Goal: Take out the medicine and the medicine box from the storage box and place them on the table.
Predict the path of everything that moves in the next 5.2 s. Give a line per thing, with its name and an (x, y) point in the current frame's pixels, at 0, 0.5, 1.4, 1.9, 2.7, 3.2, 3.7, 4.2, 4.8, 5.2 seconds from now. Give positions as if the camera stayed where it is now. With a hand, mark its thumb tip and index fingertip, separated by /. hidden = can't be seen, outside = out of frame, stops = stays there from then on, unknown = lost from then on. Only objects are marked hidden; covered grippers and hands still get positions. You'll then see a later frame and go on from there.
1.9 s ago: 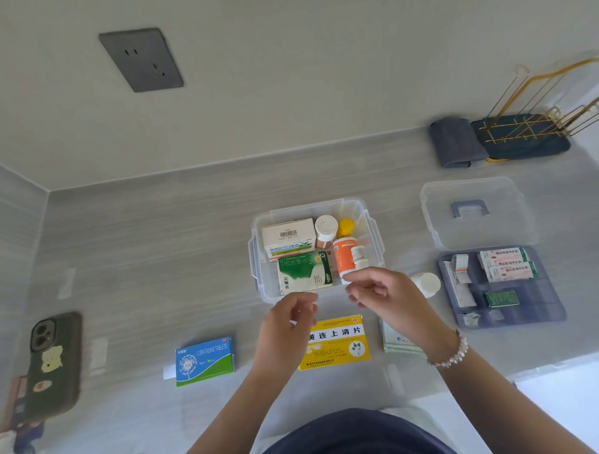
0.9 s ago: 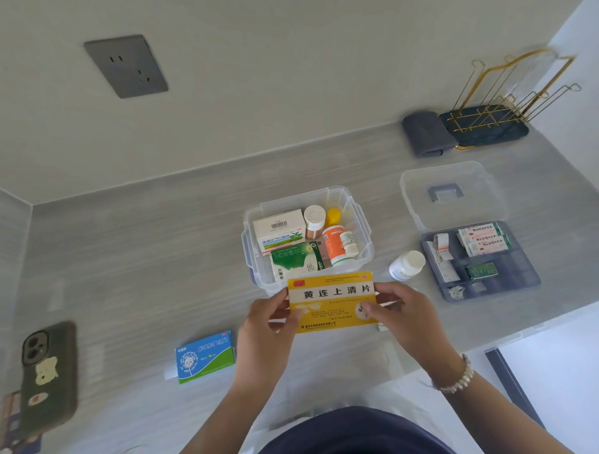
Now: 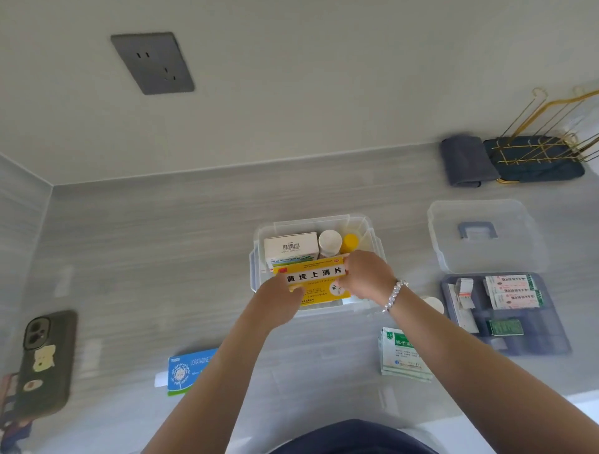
yellow medicine box: (314, 281) (307, 282) (314, 294) stops
stack of green and white medicine sachets: (404, 354) (404, 354) (404, 354) (406, 354) (396, 352) (378, 319) (316, 276) (309, 285) (310, 282) (301, 284)
left hand: (299, 283)/(296, 276) (304, 285)/(304, 281) (326, 319)/(346, 317) (385, 350)/(386, 341) (380, 352)/(378, 343) (357, 326)/(350, 313) (303, 286)/(296, 272) (294, 284)/(289, 282) (317, 284)/(312, 265) (400, 313)/(407, 307)
right hand: (340, 276)/(345, 278) (335, 281)/(332, 277) (395, 315)/(382, 305) (431, 366)/(437, 352) (407, 365)/(409, 358) (397, 335)/(395, 320) (332, 278)/(333, 278) (317, 283)/(323, 282) (360, 283)/(359, 270) (425, 316)/(434, 294)

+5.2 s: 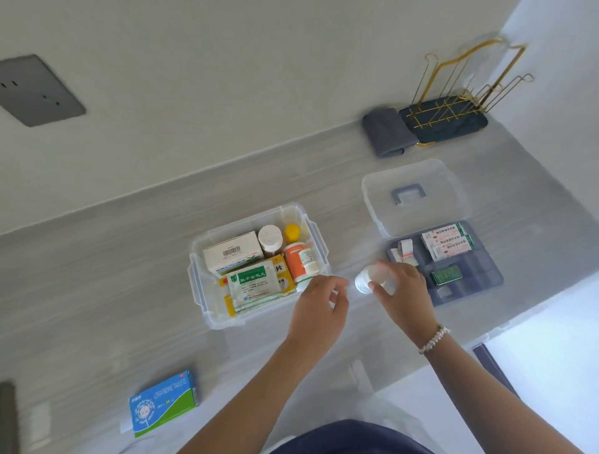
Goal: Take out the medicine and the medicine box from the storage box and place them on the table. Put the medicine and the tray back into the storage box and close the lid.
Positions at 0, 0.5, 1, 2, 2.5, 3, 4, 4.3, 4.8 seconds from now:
white pill bottle with blue-striped label: (371, 278) (374, 292) (311, 271) (286, 272) (284, 269) (284, 269) (284, 269) hidden hidden
blue-gray compartment tray: (446, 263) (446, 263) (446, 263) (446, 263) (446, 263) (446, 263) (428, 248) (364, 248) (265, 252)
left hand: (343, 288)/(350, 280) (358, 292)/(357, 271) (319, 268)/(316, 256) (274, 267)/(276, 277) (319, 268)/(332, 271) (405, 281)/(399, 276) (372, 265)/(360, 249) (295, 276)/(281, 262) (202, 276)/(195, 264)
right hand: (372, 284)/(377, 261) (379, 285)/(382, 268) (322, 264)/(321, 243) (290, 262)/(291, 261) (348, 276)/(342, 262) (461, 271)/(465, 256) (478, 231)/(470, 221) (418, 224)/(413, 211) (319, 231)/(318, 219)

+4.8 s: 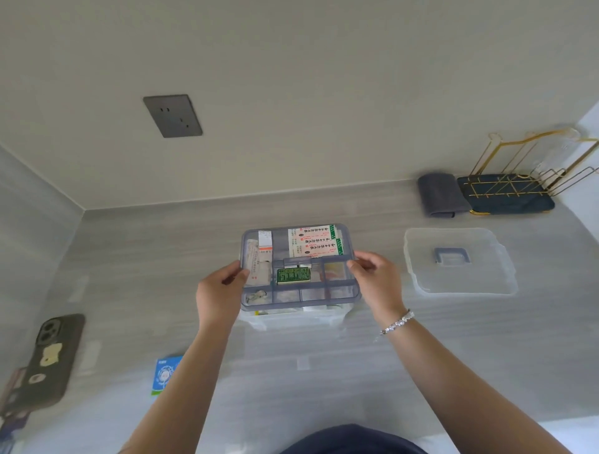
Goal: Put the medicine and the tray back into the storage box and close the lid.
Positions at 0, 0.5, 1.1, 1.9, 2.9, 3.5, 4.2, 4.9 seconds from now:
blue-gray compartment tray: (299, 266) (292, 274) (295, 274) (350, 267) stops
clear lid with handle: (459, 261) (459, 261) (459, 261) (459, 261) (466, 257) (484, 218) (351, 274) (348, 271)
left hand: (244, 270)/(242, 260) (240, 279)/(239, 271) (245, 278)/(242, 269) (344, 263)/(343, 250) (449, 272)/(422, 254) (449, 219)/(429, 196) (300, 243)/(290, 243) (297, 246)/(294, 266)
right hand: (350, 261)/(352, 252) (340, 272)/(344, 264) (345, 270)/(354, 263) (425, 267)/(421, 258) (516, 277)/(519, 272) (575, 228)/(574, 215) (406, 232)/(405, 241) (388, 233)/(379, 232)

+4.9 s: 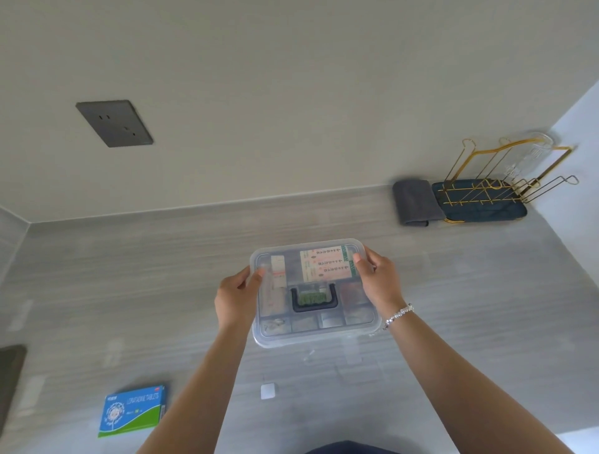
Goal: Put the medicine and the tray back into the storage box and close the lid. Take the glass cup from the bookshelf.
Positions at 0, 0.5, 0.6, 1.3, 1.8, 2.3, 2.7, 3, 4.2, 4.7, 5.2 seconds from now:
blue-gray compartment tray: (314, 291) (314, 291) (314, 291) (314, 291) (313, 290) (295, 233) (289, 203) (289, 201) hidden hidden hidden
clear lid with handle: (314, 292) (313, 292) (313, 292) (312, 292) (312, 291) (296, 236) (289, 207) (289, 203) (250, 220) stops
clear plastic storage box: (314, 308) (314, 308) (314, 308) (313, 307) (312, 306) (297, 258) (290, 227) (291, 225) (289, 232) stops
left hand: (258, 269)/(255, 290) (258, 270)/(269, 277) (256, 269)/(265, 265) (258, 276)/(259, 288) (257, 287)/(247, 276) (248, 234)/(248, 221) (246, 208)/(241, 193) (252, 187)/(242, 178) unknown
right hand: (355, 253)/(346, 250) (357, 255)/(350, 249) (356, 254)/(349, 249) (358, 267)/(355, 278) (361, 275)/(364, 272) (339, 225)/(337, 214) (332, 199)/(334, 185) (323, 182)/(323, 170) unknown

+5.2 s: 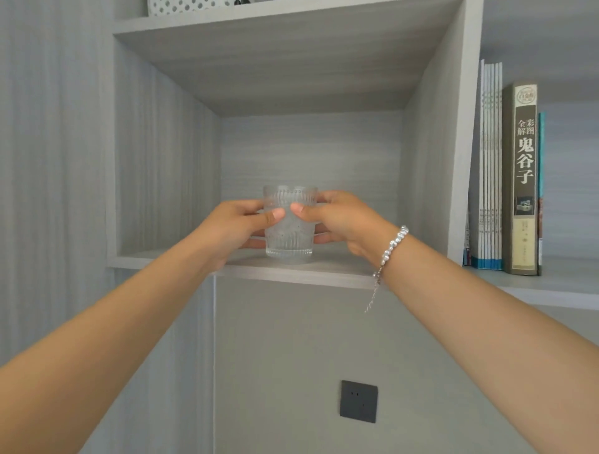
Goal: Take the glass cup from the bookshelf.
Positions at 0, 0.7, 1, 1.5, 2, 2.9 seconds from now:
ribbed glass cup: (289, 223) (494, 415) outside outside outside outside
left hand: (283, 212)/(291, 207) (470, 381)/(457, 328) outside outside outside outside
right hand: (289, 208)/(289, 204) (530, 421)/(446, 309) outside outside outside outside

